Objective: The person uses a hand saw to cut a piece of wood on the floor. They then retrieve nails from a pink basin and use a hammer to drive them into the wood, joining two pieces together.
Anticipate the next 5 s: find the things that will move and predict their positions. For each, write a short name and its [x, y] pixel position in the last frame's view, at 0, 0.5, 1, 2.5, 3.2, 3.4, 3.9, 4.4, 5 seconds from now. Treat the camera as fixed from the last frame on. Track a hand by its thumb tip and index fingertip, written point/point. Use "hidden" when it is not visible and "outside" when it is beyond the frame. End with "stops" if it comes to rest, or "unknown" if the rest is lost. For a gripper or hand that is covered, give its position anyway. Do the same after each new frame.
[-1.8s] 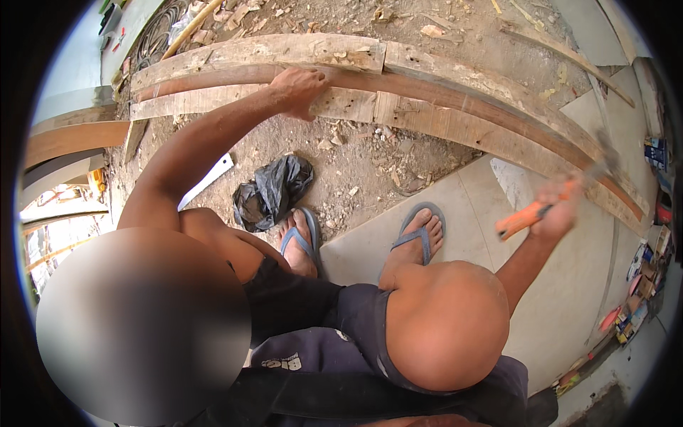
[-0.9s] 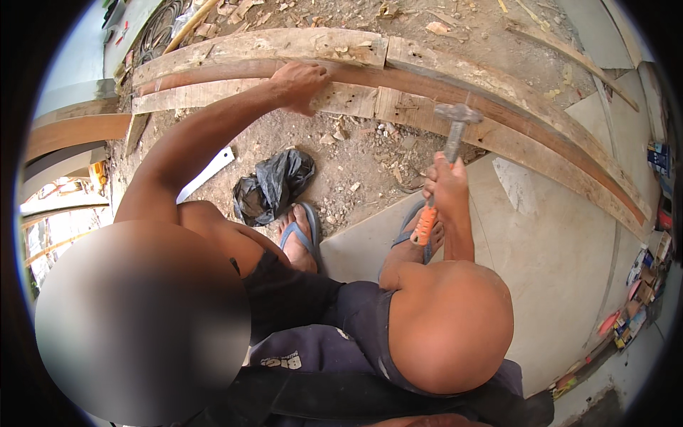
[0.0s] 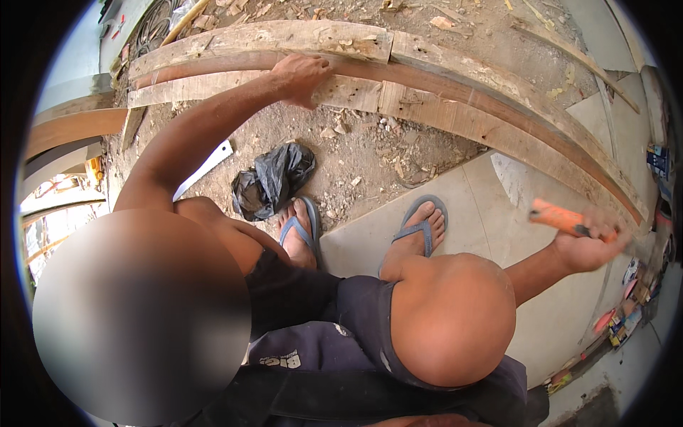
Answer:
hammer with orange handle: [587, 226] [538, 187] [478, 162] [539, 177] [467, 157] [469, 159] [480, 145] [483, 134] [521, 83]
left hand: [311, 107]/[328, 70] [306, 107]/[322, 73] [311, 108]/[326, 72] [327, 93]/[328, 68] [398, 64]/[390, 67] [384, 46]/[373, 55] [352, 81]/[345, 64] [311, 105]/[313, 75] [298, 95]/[309, 66]
right hand: [610, 217]/[595, 217] [551, 173]/[541, 180] [485, 151]/[481, 163] [534, 165]/[530, 177] [456, 150]/[457, 161] [457, 152]/[458, 162] [468, 147]/[483, 155] [479, 149]/[492, 127] [524, 110]/[518, 89]

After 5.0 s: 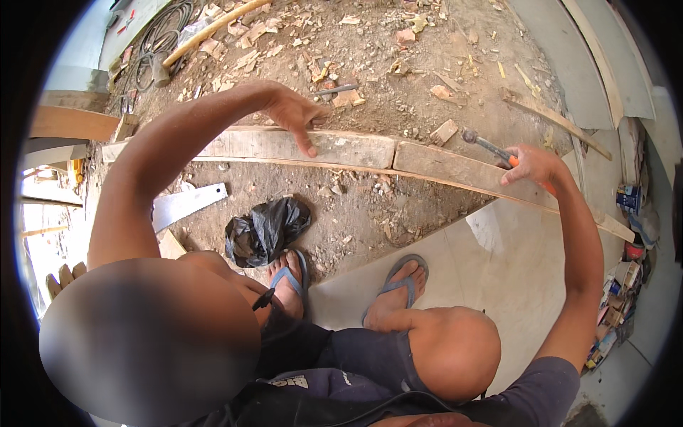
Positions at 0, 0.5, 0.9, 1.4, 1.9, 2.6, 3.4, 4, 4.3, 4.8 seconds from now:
hammer with orange handle: [506, 157] [507, 150] [510, 152] [508, 154] [508, 151] [514, 155] [532, 150] [525, 157] [515, 164] [503, 159]
long wooden plank frame: [393, 155] [393, 150] [393, 154] [391, 154] [394, 149] [317, 140] [378, 116] [368, 138] [393, 166] [385, 157]
left hand: [309, 159]/[316, 125] [324, 141]/[302, 125] [439, 87]/[425, 98] [419, 46]/[414, 59] [228, 158]/[211, 119] [239, 153]/[216, 125] [257, 247]/[254, 243] [245, 257]/[239, 247] [223, 259]/[222, 251] [397, 80]/[381, 89]
right hand: [506, 184]/[501, 161] [504, 177]/[505, 157] [498, 179]/[520, 169] [494, 175]/[516, 168] [500, 177]/[519, 171] [510, 177]/[528, 169] [536, 168]/[543, 164] [521, 173]/[535, 168] [509, 180]/[529, 175] [501, 178]/[516, 172]

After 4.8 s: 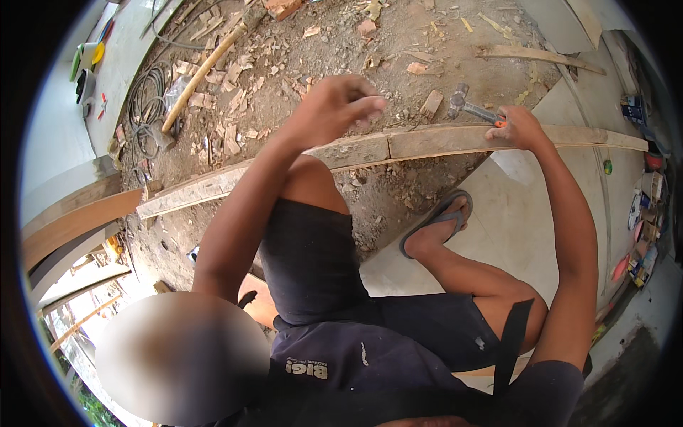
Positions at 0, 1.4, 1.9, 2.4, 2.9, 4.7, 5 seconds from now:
hammer with orange handle: [491, 117] [505, 110] [476, 134] [474, 134] [467, 150] [470, 160] [503, 141]
metal nail: [379, 109] [411, 132] stops
left hand: [371, 103]/[362, 110] [408, 134]/[394, 139] [410, 134]/[398, 137] [411, 136]/[400, 137] [410, 136]/[399, 135] [393, 180]/[369, 151] [392, 178]/[368, 148]
right hand: [493, 136]/[507, 125] [496, 120]/[506, 120] [467, 134]/[467, 101] [463, 133]/[465, 105] [455, 146]/[454, 122] [461, 150]/[462, 130] [485, 129]/[491, 106]

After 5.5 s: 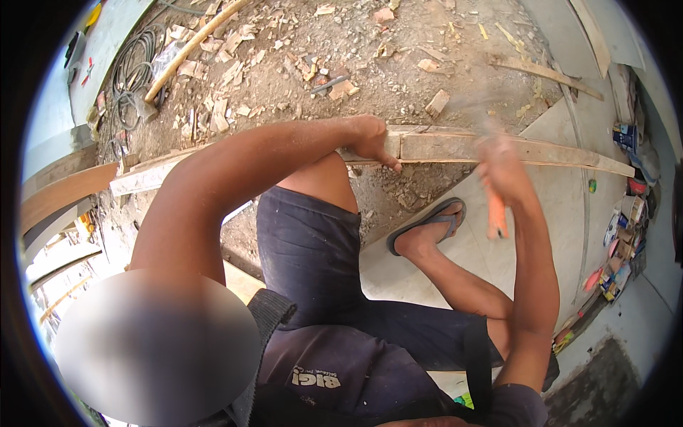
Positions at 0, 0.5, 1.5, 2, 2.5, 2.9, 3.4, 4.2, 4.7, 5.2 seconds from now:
hammer with orange handle: [491, 160] [481, 164] [467, 171] [462, 169] [470, 169] [518, 147] [525, 144] [461, 166] [453, 164] [452, 165]
left hand: [393, 173]/[366, 140] [392, 173]/[364, 142] [394, 173]/[362, 146] [394, 171]/[362, 143] [393, 171]/[363, 144] [396, 171]/[364, 144] [393, 171]/[361, 145] [354, 145]/[319, 140] stops
right hand: [488, 142]/[495, 116] [477, 145]/[485, 121] [468, 154]/[474, 134] [472, 151]/[478, 132] [464, 153]/[468, 131] [502, 134]/[516, 114] [516, 126]/[528, 113] [453, 152]/[451, 132] [445, 146]/[438, 133] [443, 153]/[441, 135]

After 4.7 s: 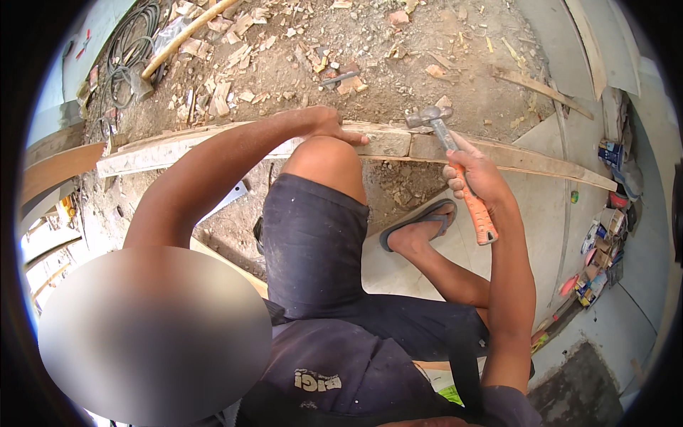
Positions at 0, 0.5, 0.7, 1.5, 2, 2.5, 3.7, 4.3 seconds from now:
hammer with orange handle: [459, 169] [458, 170] [518, 164] [453, 172] [460, 174] [462, 175] [523, 152] [508, 209]
long wooden plank frame: [410, 143] [410, 143] [410, 144] [409, 146] [409, 147] [408, 145] [405, 142] [394, 162]
left hand: [368, 143]/[327, 138] [366, 143]/[330, 138] [365, 144]/[329, 137] [365, 145]/[330, 140] [362, 146]/[331, 136] [362, 148]/[332, 136] [359, 143]/[329, 132] [340, 196]/[326, 148]
right hand: [455, 152]/[446, 138] [452, 158]/[448, 140] [510, 141]/[506, 131] [447, 158]/[442, 141] [460, 154]/[458, 141] [475, 157]/[469, 148] [506, 162]/[523, 158] [511, 196]/[507, 199]

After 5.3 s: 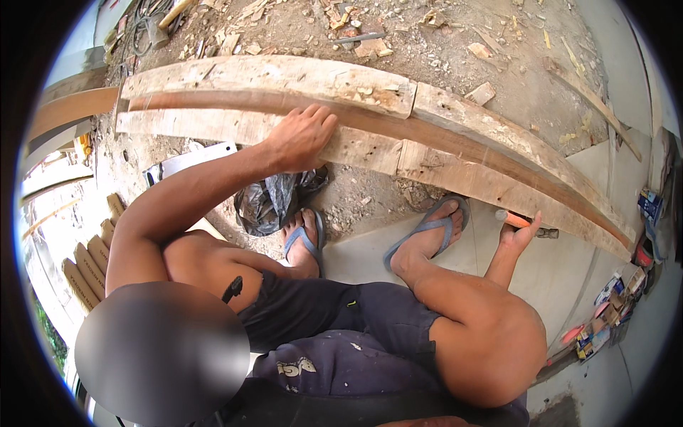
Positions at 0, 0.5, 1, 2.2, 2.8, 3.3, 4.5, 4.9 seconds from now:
hammer with orange handle: [527, 224] [530, 244] [498, 159] [483, 155] [491, 131] [490, 102] [466, 151] [458, 152]
long wooden plank frame: [407, 130] [397, 117] [403, 117] stops
metal nail: hidden hidden hidden [300, 109] [405, 67] [395, 77] [433, 88] [434, 91]
left hand: [319, 152]/[327, 125] [329, 132]/[338, 113] [288, 210]/[287, 206] [299, 121]/[294, 118] [408, 71]/[402, 73] [399, 78]/[394, 74] [428, 90]/[426, 88] [428, 92]/[426, 91]
right hand: [540, 213]/[533, 201] [536, 235]/[534, 237] [473, 168]/[485, 164] [468, 145]/[473, 155] [479, 121]/[479, 130] [474, 101]/[479, 109] [461, 148]/[473, 126] [453, 150]/[460, 133]

